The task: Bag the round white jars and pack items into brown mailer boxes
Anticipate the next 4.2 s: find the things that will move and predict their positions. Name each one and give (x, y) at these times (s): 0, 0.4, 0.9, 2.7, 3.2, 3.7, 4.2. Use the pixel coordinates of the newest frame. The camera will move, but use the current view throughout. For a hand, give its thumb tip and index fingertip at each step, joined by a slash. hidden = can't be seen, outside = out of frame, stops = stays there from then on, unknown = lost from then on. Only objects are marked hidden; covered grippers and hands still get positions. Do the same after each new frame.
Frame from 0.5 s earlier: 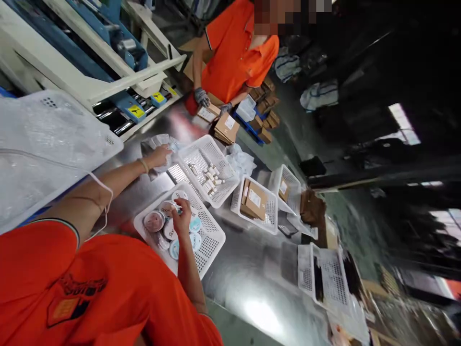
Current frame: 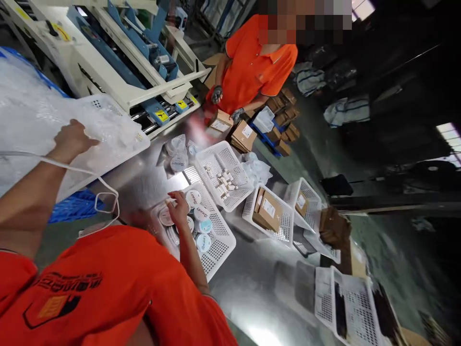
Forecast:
stack of round white jars: hidden hidden hidden (183, 219) (183, 224) (159, 179) (161, 183)
clear bubble-wrap bag: hidden (144, 142) (183, 185) (149, 177) (152, 178) (156, 179) (161, 181)
left hand: (100, 139)/(85, 131) (142, 137)/(131, 135) (183, 183)/(176, 174) (150, 186)/(150, 183) unknown
right hand: (167, 201)/(166, 196) (165, 183)/(170, 178) unknown

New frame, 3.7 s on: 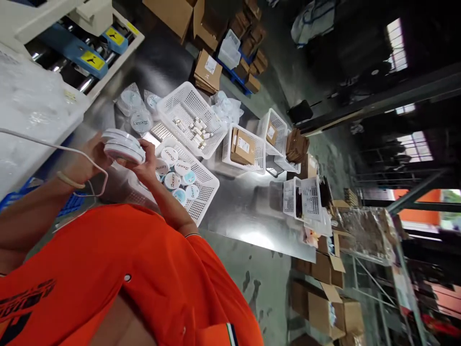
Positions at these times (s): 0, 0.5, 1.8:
stack of round white jars: (124, 147) (130, 151) (103, 116)
clear bubble-wrap bag: (123, 149) (128, 149) (101, 114)
left hand: (114, 153)/(117, 147) (125, 157)/(129, 139) unknown
right hand: (115, 160)/(134, 143) (131, 156)/(132, 141) (145, 165)/(144, 158)

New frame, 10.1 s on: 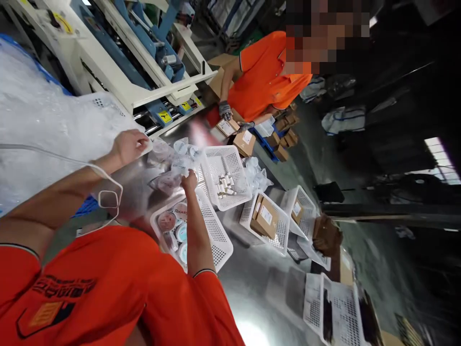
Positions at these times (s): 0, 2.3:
left hand: (146, 145)/(147, 141) (145, 192)/(151, 187)
right hand: (183, 175)/(185, 169) (192, 252)/(196, 251)

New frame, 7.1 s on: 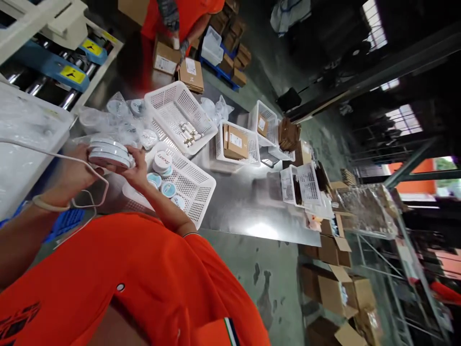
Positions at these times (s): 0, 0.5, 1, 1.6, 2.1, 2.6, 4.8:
stack of round white jars: (109, 155) (118, 159) (121, 119) hidden hidden hidden hidden
clear bubble-wrap bag: (112, 190) (115, 158) (120, 112) hidden hidden hidden hidden
left hand: (104, 165)/(102, 151) (114, 169)/(122, 150) (116, 116)/(118, 97) (75, 130)/(80, 122) unknown
right hand: (109, 165)/(117, 148) (120, 156)/(121, 157) (151, 140)/(158, 128) (149, 153)/(153, 145) (125, 162)/(127, 154) (95, 159)/(107, 144) (167, 187)/(171, 186)

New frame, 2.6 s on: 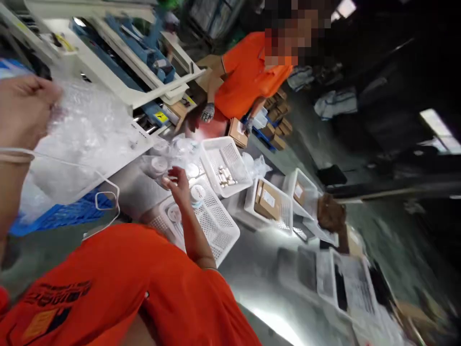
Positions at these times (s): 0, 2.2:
right hand: (160, 176)/(170, 167) (193, 217)/(196, 217)

